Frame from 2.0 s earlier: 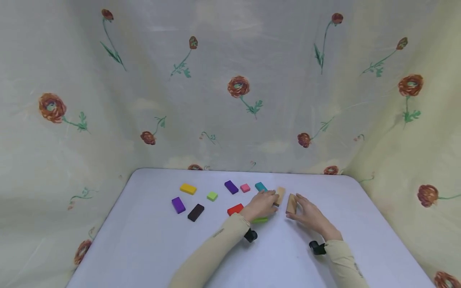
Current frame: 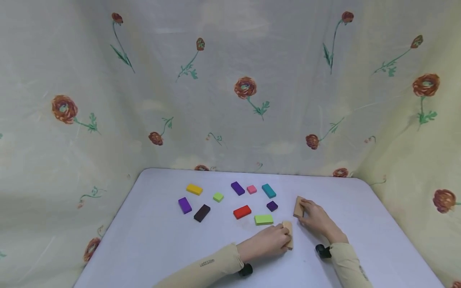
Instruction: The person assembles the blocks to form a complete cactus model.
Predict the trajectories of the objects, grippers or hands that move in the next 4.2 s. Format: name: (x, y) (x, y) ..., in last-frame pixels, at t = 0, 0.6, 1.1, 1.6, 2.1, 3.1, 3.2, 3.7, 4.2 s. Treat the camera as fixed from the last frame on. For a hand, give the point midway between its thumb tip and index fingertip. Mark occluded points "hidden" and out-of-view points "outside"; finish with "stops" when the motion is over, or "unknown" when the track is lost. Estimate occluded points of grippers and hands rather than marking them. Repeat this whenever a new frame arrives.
long plain wooden block: (287, 234) (268, 248) (254, 259) (254, 264) stops
long plain wooden block: (300, 207) (299, 207) (299, 207) (299, 207) (300, 206) (300, 214) (300, 216) (295, 226) (285, 232)
left hand: (290, 238) (271, 253) (259, 266) (258, 270) stops

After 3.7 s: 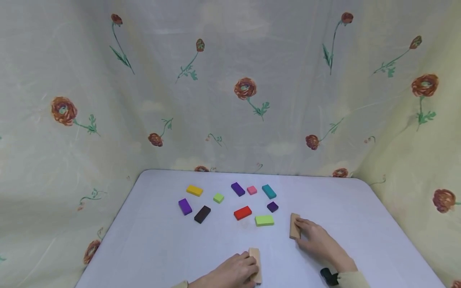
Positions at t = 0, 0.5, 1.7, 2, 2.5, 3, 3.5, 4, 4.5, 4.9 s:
long plain wooden block: (295, 226) (285, 233) (262, 231) (256, 229) (253, 229) (253, 230) (253, 233) stops
long lime green block: (264, 220) (264, 220) (248, 216) (242, 216) stops
right hand: (296, 224) (286, 232) (265, 230) (259, 228) (256, 227) (256, 228) (257, 230) (257, 231) (256, 229) (262, 211)

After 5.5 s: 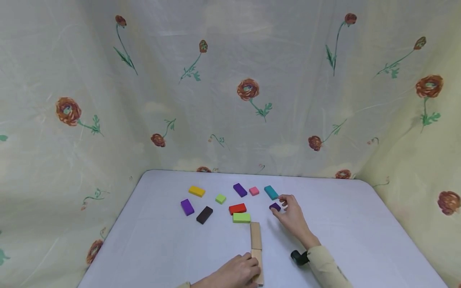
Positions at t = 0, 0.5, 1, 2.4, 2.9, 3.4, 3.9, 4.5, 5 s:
small dark purple square block: (274, 208) (274, 208) (275, 208) (267, 208) (261, 211) (257, 215) (256, 216) stops
right hand: (277, 200) (279, 202) (278, 204) (272, 203) (266, 207) (262, 210) stops

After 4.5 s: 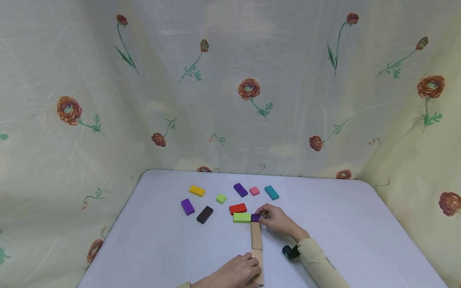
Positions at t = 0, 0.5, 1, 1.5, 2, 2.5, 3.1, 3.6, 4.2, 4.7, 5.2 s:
right hand: (261, 212) (260, 212) (260, 212) (260, 212) (264, 206) (276, 191) (278, 187) (276, 188) (276, 190) (276, 192) (278, 196)

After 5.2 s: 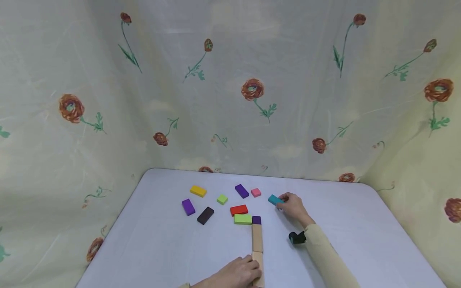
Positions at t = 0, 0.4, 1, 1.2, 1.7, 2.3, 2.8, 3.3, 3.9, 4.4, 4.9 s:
teal block: (277, 201) (279, 207) (278, 218) (278, 222) (276, 228) (273, 233) stops
right hand: (280, 198) (282, 204) (282, 214) (282, 218) (280, 224) (277, 227) (276, 228) (274, 227) (274, 228) (270, 221) (261, 212)

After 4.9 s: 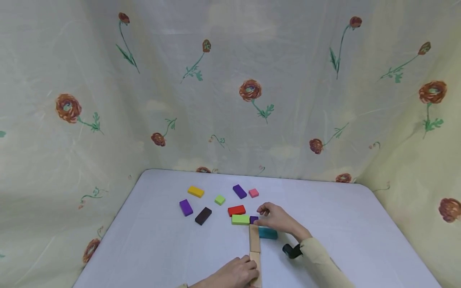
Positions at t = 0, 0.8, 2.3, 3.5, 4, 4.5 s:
right hand: (259, 212) (245, 213) (241, 212) (238, 216) stops

